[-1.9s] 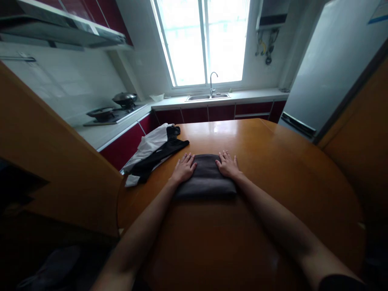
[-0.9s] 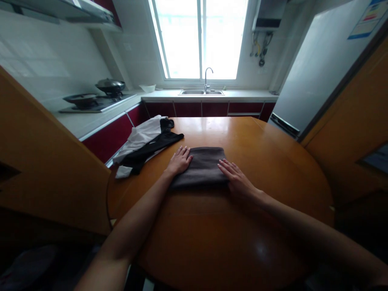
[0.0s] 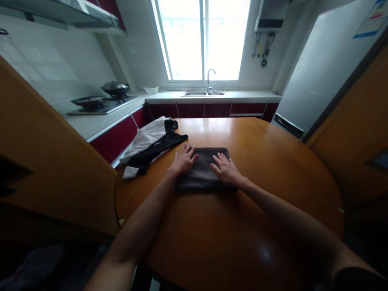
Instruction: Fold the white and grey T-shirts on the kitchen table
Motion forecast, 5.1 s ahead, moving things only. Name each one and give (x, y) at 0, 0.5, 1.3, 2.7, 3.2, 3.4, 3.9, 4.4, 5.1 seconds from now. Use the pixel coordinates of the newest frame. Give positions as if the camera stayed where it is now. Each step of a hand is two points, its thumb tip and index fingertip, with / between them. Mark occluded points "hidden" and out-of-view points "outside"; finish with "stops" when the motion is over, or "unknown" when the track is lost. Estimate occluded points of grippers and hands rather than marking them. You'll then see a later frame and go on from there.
folded grey T-shirt: (205, 169) (210, 168) (203, 169) (205, 168) (217, 163) (240, 156) (282, 142) (289, 141) (281, 142)
left hand: (198, 154)/(196, 146) (209, 166)/(209, 156) (192, 154)/(191, 149) (187, 160)/(181, 162) (201, 155)/(195, 155) (223, 147)/(218, 148) (263, 137)/(258, 139) (265, 131)/(265, 129) (262, 133)/(262, 130)
right hand: (212, 165)/(214, 155) (216, 153)/(219, 146) (207, 156)/(208, 148) (227, 163)/(230, 164) (240, 157)/(242, 157) (260, 152)/(261, 151) (299, 138)/(299, 138) (263, 145)/(264, 138) (292, 143)/(300, 141)

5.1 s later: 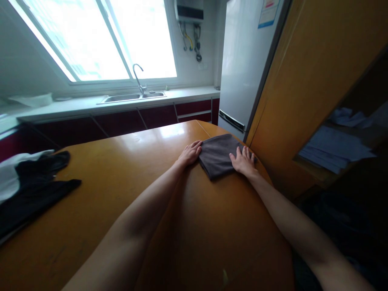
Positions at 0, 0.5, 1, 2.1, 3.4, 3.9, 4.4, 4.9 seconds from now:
white T-shirt: (9, 174) (9, 174) (9, 174) (9, 174) outside outside (54, 233) (74, 219)
left hand: (201, 147)/(202, 141) (182, 140)/(182, 135) (112, 210)/(115, 195) (105, 251)/(111, 228) outside (70, 204)/(83, 197) (66, 255)/(83, 237) (65, 248)/(71, 230)
right hand: (233, 153)/(241, 147) (223, 154)/(226, 144) (146, 203)/(151, 186) (126, 236)/(134, 214) (125, 237)/(133, 216) (130, 221)/(136, 206) (120, 227)/(121, 215) (125, 243)/(124, 230)

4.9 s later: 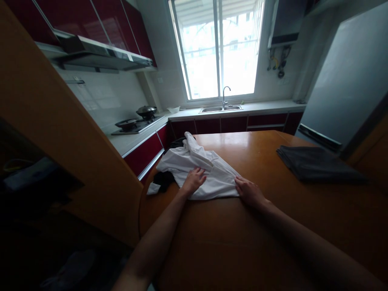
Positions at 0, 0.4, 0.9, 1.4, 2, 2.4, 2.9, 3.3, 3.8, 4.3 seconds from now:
folded grey T-shirt: (313, 164) (313, 164) (313, 164) (313, 164) (313, 164) (322, 159) (312, 163) (314, 163) (323, 160) (323, 160)
white T-shirt: (200, 168) (223, 177) (230, 187) (228, 187) (222, 187) (218, 195) (224, 197) stops
left hand: (206, 177)/(206, 170) (226, 187)/(228, 179) (217, 168)/(221, 166) (220, 167)/(222, 161) (216, 191)/(212, 184) (211, 209)/(207, 210) (225, 184)/(222, 189) (233, 184)/(233, 188) (226, 179)/(228, 176) (209, 182)/(214, 176)
right hand: (238, 186)/(234, 181) (267, 212)/(263, 202) (280, 233)/(273, 215) (275, 228)/(261, 217) (285, 183)/(271, 181) (301, 158)/(292, 152) (328, 152)/(333, 153) (333, 154)/(337, 154) (298, 148)/(303, 145) (273, 171)/(270, 163)

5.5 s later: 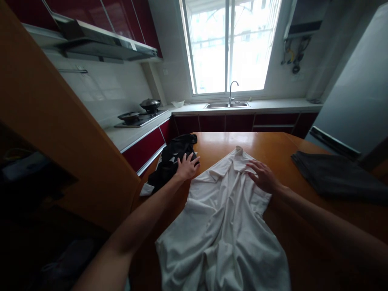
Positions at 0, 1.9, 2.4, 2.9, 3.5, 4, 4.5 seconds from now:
white T-shirt: (224, 218) (229, 195) (228, 200) (232, 203) (232, 205) (234, 194) (234, 189)
left hand: (199, 164)/(199, 158) (204, 138)/(202, 140) (209, 143)/(209, 139) (180, 203)/(180, 200) (183, 269)/(187, 264) (188, 224)/(189, 224) (196, 220)/(196, 216)
right hand: (249, 173)/(245, 166) (277, 139)/(277, 140) (260, 146)/(259, 145) (285, 229)/(283, 224) (284, 271)/(281, 272) (299, 216)/(298, 219) (293, 207)/(291, 210)

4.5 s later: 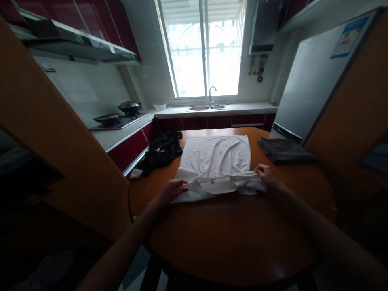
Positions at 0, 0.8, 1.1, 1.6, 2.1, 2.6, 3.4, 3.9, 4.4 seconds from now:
white T-shirt: (216, 166) (221, 182) (221, 184) (204, 183) (205, 189) (202, 180) (180, 183) (179, 181) (194, 159)
left hand: (189, 189)/(188, 189) (203, 179)/(204, 183) (200, 169)/(199, 173) (183, 158)/(181, 159) (203, 158)/(203, 157) (205, 150)/(208, 147) (157, 158)/(158, 155) (192, 181)/(195, 172) (208, 172)/(212, 173)
right hand: (255, 170)/(255, 173) (284, 177)/(290, 185) (272, 161)/(270, 162) (169, 215)/(169, 216) (231, 158)/(230, 158) (227, 143)/(226, 144) (205, 148)/(205, 149) (187, 151)/(189, 150) unknown

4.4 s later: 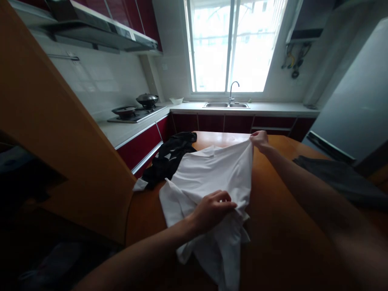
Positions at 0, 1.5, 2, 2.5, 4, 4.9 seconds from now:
white T-shirt: (212, 182) (255, 202) (261, 214) (267, 219) (241, 202) (238, 203)
left hand: (232, 208)/(236, 209) (187, 211)/(188, 213) (201, 251)/(211, 244) (214, 248)/(216, 254) (224, 141)/(227, 137) (209, 142)/(209, 137)

